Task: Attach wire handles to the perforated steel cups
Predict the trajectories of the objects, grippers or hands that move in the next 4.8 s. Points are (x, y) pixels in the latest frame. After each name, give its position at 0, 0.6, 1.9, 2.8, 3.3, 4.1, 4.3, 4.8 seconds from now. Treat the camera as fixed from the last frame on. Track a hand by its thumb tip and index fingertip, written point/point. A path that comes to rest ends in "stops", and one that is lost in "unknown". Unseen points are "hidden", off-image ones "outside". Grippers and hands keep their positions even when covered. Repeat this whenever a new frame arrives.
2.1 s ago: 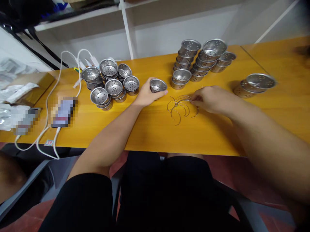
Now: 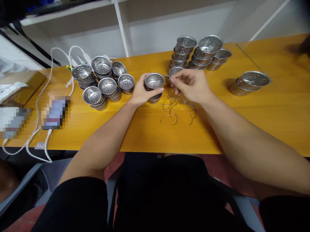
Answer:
perforated steel cup: (154, 82) (156, 84) (160, 85) (158, 86) (160, 87) (158, 85) stops
curved wire handle: (168, 78) (176, 77) (170, 78) (164, 84) (164, 87) (162, 84) (160, 84) (159, 85)
left hand: (163, 92)/(153, 76) (164, 94)/(157, 79) (169, 94)/(160, 78) (169, 93)/(163, 82) (169, 98)/(164, 79) (166, 95)/(160, 77) stops
right hand: (167, 79)/(171, 83) (167, 80)/(171, 79) (164, 80)/(169, 82) (167, 83)/(165, 84) (163, 92)/(170, 86) (161, 86)/(165, 81) (165, 83)/(162, 83) (166, 89)/(156, 86)

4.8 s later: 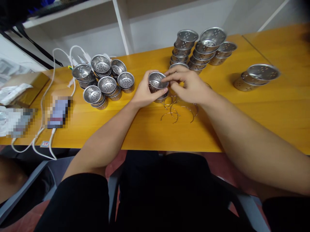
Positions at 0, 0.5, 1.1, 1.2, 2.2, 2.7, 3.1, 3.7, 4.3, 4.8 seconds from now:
perforated steel cup: (157, 82) (154, 76) (147, 78) (147, 78) (143, 77) stops
perforated steel cup: (161, 97) (161, 97) (161, 97) (161, 97) (160, 84) (157, 83) (154, 80) (156, 81) (161, 84) (163, 85)
curved wire handle: hidden hidden hidden hidden (178, 96) (178, 98) (180, 82) (181, 71) (170, 77) (166, 81)
left hand: (166, 91)/(159, 73) (161, 84)/(152, 67) (151, 82)/(142, 70) (149, 84)/(141, 71) (164, 95)/(158, 71) (166, 93)/(158, 76) (165, 90)/(154, 71) (165, 90)/(156, 73) (171, 98)/(161, 75) (175, 95)/(162, 75)
right hand: (167, 86)/(157, 83) (167, 83)/(161, 70) (171, 79)/(165, 77) (170, 79)/(164, 78) (183, 94)/(181, 96) (181, 96)/(182, 96) (179, 87)/(175, 85) (171, 74)/(176, 73) (163, 78)/(168, 81) (161, 79)/(165, 79)

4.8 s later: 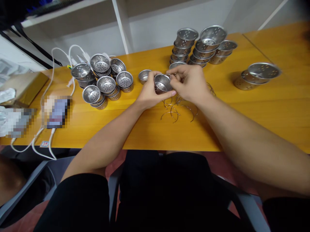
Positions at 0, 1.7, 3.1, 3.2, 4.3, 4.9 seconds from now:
perforated steel cup: (144, 76) (144, 76) hidden hidden (150, 79) (148, 78)
perforated steel cup: (163, 84) (159, 82) (156, 75) (153, 71) (149, 72) (149, 72)
left hand: (175, 95)/(162, 74) (166, 92)/(159, 74) (163, 82)/(154, 65) (160, 77)/(148, 59) (153, 77)/(144, 63) (150, 78)/(143, 64)

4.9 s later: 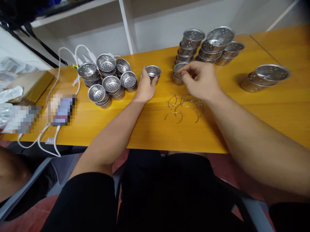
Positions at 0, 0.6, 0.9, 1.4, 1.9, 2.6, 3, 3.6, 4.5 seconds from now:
perforated steel cup: (153, 78) (151, 79) (145, 76) (139, 74) stops
perforated steel cup: (153, 72) (152, 72) (146, 69) (138, 68) stops
perforated steel cup: (177, 79) (177, 79) (177, 79) (178, 80) (167, 81) (167, 80) (162, 79) stops
perforated steel cup: (180, 70) (180, 70) (183, 70) (182, 71) (171, 74) (172, 72) (182, 69) (182, 76) (182, 77)
left hand: (154, 78)/(148, 64) (168, 89)/(175, 84) (162, 89)/(163, 83) (162, 90)/(159, 76) (170, 88)/(166, 72) (176, 86)/(171, 79) (166, 84)/(161, 73) (166, 85)/(157, 71) (168, 88)/(159, 73)
right hand: (177, 74)/(176, 75) (184, 73)/(184, 71) (177, 79)/(181, 77) (179, 78)/(181, 80) (171, 83)/(172, 85) (170, 80)/(178, 79) (177, 75)/(184, 75) (182, 84)/(183, 83) unknown

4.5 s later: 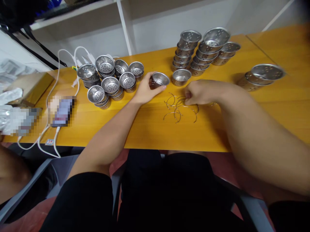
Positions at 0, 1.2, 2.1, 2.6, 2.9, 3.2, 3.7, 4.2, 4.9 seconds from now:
perforated steel cup: (159, 81) (156, 80) (165, 84) (165, 84) (163, 85) (165, 85) (165, 84) (162, 82) (161, 82)
curved wire handle: hidden (186, 76) (175, 77) (168, 79) (168, 83) (168, 85) (166, 85) (165, 81) (162, 84)
left hand: (166, 88)/(158, 74) (166, 91)/(157, 73) (176, 94)/(164, 76) (176, 93)/(165, 76) (175, 93)/(167, 79) (174, 95)/(168, 78) (174, 95)/(168, 77) (170, 91)/(161, 75) (171, 91)/(162, 75)

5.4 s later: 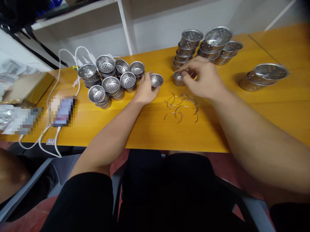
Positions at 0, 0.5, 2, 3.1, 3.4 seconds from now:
perforated steel cup: (155, 81) (144, 77) stops
perforated steel cup: (179, 78) (179, 78) (167, 84) (163, 79) (162, 82)
left hand: (155, 88)/(152, 72) (171, 97)/(175, 86) (170, 92)/(165, 69) (172, 84)/(166, 67) (174, 90)/(165, 74)
right hand: (178, 72)/(173, 73) (191, 69)/(184, 68) unknown

